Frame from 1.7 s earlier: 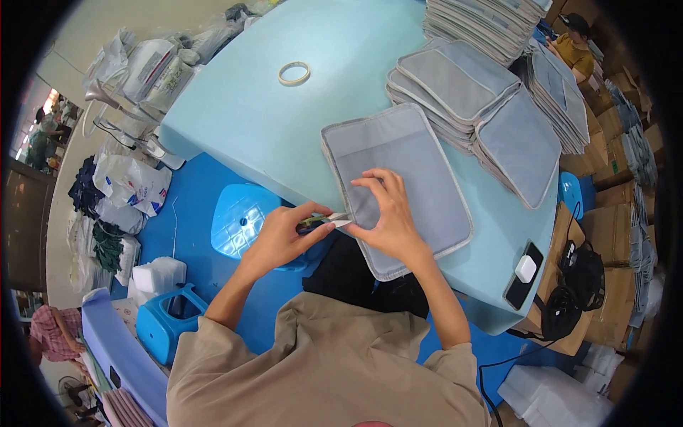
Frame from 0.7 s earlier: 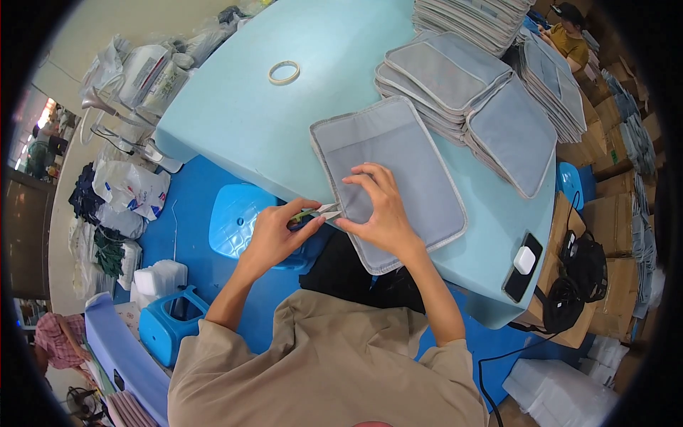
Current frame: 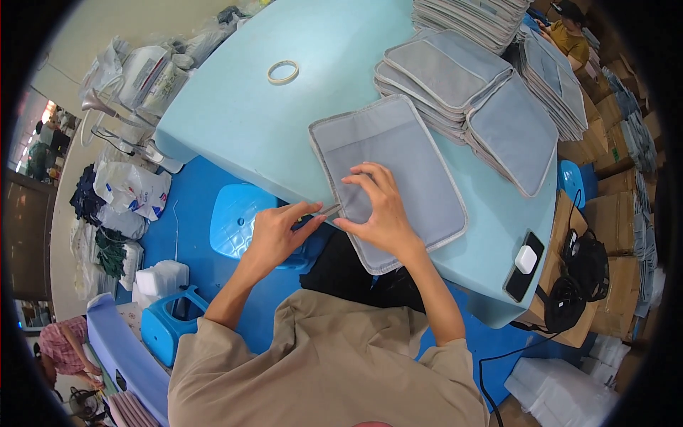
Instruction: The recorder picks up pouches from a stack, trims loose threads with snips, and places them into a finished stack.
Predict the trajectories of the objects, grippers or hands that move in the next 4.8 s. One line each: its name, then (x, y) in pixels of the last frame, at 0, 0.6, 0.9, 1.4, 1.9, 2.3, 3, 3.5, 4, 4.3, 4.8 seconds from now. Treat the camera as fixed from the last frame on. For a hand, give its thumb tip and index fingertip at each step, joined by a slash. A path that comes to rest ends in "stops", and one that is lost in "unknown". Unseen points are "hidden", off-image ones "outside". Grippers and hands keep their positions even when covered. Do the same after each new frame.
thread snips: (316, 215) (316, 214) (315, 212) (281, 174) (280, 166) (283, 169) (308, 170) (304, 168) (307, 167) (307, 166) (286, 157)
left hand: (320, 219)/(319, 208) (321, 215)/(317, 208) (318, 213)/(315, 208) (281, 171)/(287, 170) (281, 163)/(284, 163) (284, 166)/(285, 163) (312, 172)/(303, 166) (310, 168)/(303, 168) (313, 166)/(301, 168) (313, 164)/(301, 167) (295, 156)/(286, 160)
right hand: (342, 221)/(347, 183) (341, 221)/(347, 182) (341, 220)/(348, 182) (342, 188)/(343, 170) (332, 149)/(325, 139) (334, 149)/(332, 143) (341, 151)/(340, 149) (334, 161)/(335, 149) stops

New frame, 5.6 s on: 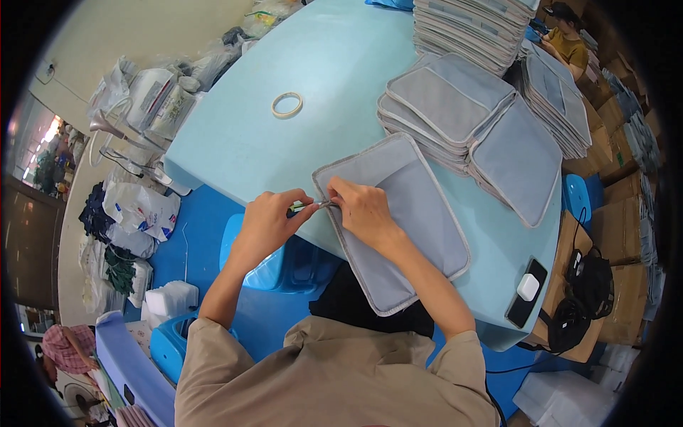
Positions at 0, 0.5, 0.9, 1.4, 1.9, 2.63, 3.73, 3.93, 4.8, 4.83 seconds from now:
thread snips: (311, 205) (310, 206) (308, 205) (295, 193) (286, 186) (296, 197) (309, 206) stops
left hand: (317, 207)/(308, 206) (315, 206)/(306, 205) (315, 206)/(304, 205) (303, 193)/(298, 194) (288, 182)/(295, 184) (300, 194)/(300, 194) (314, 206)/(304, 204) stops
right hand: (336, 196)/(337, 195) (336, 195)/(337, 194) (334, 196)/(336, 195) (337, 190)/(340, 186) (330, 201)/(325, 179) (337, 194)/(335, 182) (340, 198)/(336, 193) stops

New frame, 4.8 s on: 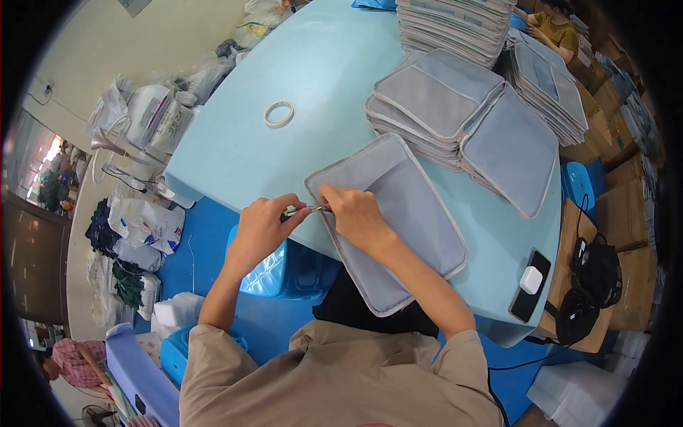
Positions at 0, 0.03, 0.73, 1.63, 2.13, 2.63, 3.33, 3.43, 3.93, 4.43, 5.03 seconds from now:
thread snips: (303, 210) (304, 210) (302, 211) (281, 149) (281, 151) (273, 198) (301, 214) (302, 213) (301, 212) (291, 209) (289, 205)
left hand: (309, 211)/(299, 212) (310, 211)/(299, 212) (308, 211)/(298, 210) (281, 146)/(284, 147) (281, 147)/(286, 148) (278, 196)/(278, 197) (308, 215)/(302, 211) (308, 215)/(300, 213) (307, 212)/(299, 213) (299, 209)/(289, 211) (294, 204)/(287, 202)

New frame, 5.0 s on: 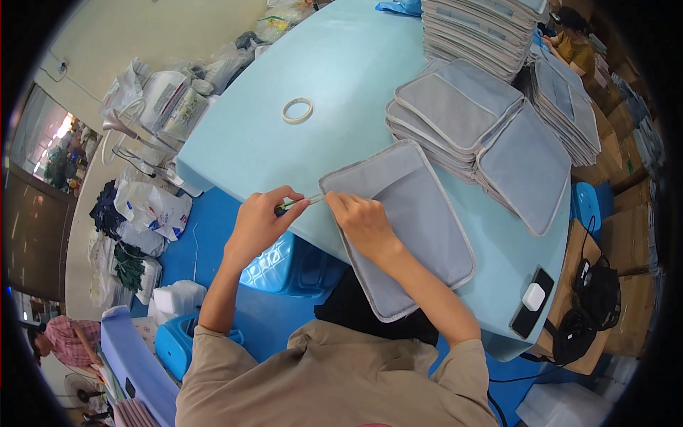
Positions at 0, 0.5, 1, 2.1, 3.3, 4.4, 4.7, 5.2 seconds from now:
thread snips: (301, 203) (307, 210) (303, 210) (315, 210) (288, 144) (296, 143) stops
left hand: (307, 203)/(299, 200) (314, 211)/(303, 209) (311, 212)/(300, 211) (321, 212)/(311, 209) (291, 136)/(295, 142) (300, 138)/(298, 143) stops
right hand: (340, 208)/(336, 202) (342, 206)/(341, 203) (344, 208)/(341, 205) (343, 208)/(339, 204) (355, 182)/(362, 184) (340, 174)/(340, 173) (327, 204)/(329, 199) (329, 210)/(330, 208)

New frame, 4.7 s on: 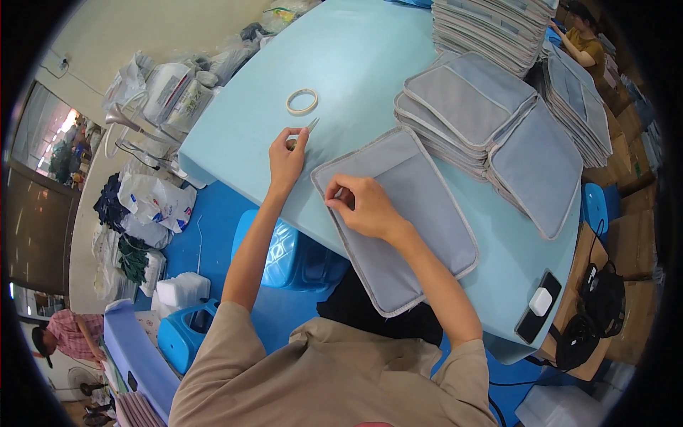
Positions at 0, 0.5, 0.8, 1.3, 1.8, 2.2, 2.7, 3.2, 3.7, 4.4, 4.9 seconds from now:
thread snips: (302, 135) (304, 136) (300, 134) (304, 133) (308, 134) (312, 138) (290, 141) (291, 229) (329, 242) (332, 241) (331, 251)
left hand: (305, 130)/(303, 135) (307, 131)/(305, 135) (304, 129)/(302, 135) (307, 127)/(305, 133) (311, 131)/(308, 136) (316, 133)/(313, 136) (292, 140)/(293, 140) (296, 228)/(301, 230) (349, 245)/(351, 248) (347, 245)/(352, 250) (334, 258)/(327, 246)
right hand: (333, 200)/(335, 194) (335, 205)/(336, 204) (331, 202)/(329, 201) (333, 213)/(332, 210) (350, 271)/(352, 252) (365, 254)/(349, 229) (366, 239)/(365, 239) (358, 254)/(358, 231) (359, 257)/(356, 250) (367, 237)/(364, 224) (364, 237)/(365, 233)

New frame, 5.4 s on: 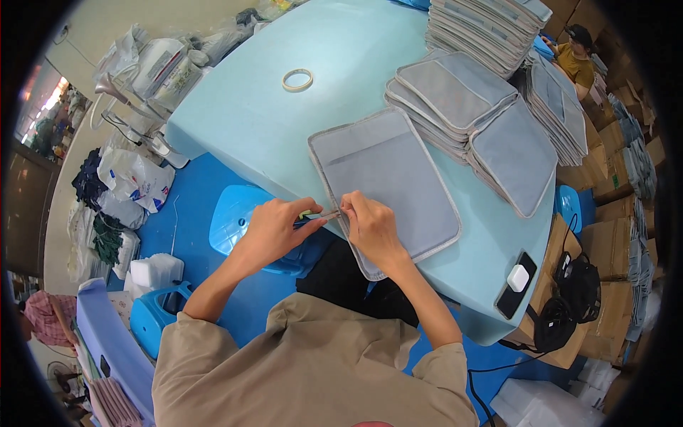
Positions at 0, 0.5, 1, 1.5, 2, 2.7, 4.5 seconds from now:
thread snips: (319, 217) (312, 215) (313, 215) (293, 203) (309, 218) (294, 203) (314, 217)
gray fabric pouch: (386, 190) (385, 190) (385, 192) (385, 192) (385, 192) (366, 185) (365, 165)
left hand: (323, 222)/(316, 212) (321, 218)/(315, 212) (321, 221)/(314, 214) (292, 201)/(302, 201) (300, 213)/(317, 219) (313, 210)/(308, 219) (343, 230)/(332, 226)
right hand: (350, 207)/(351, 206) (349, 206)/(350, 204) (356, 198)/(364, 191) (410, 232)/(419, 231) (389, 275)/(392, 273) (381, 286)/(387, 284) (397, 238)/(388, 237)

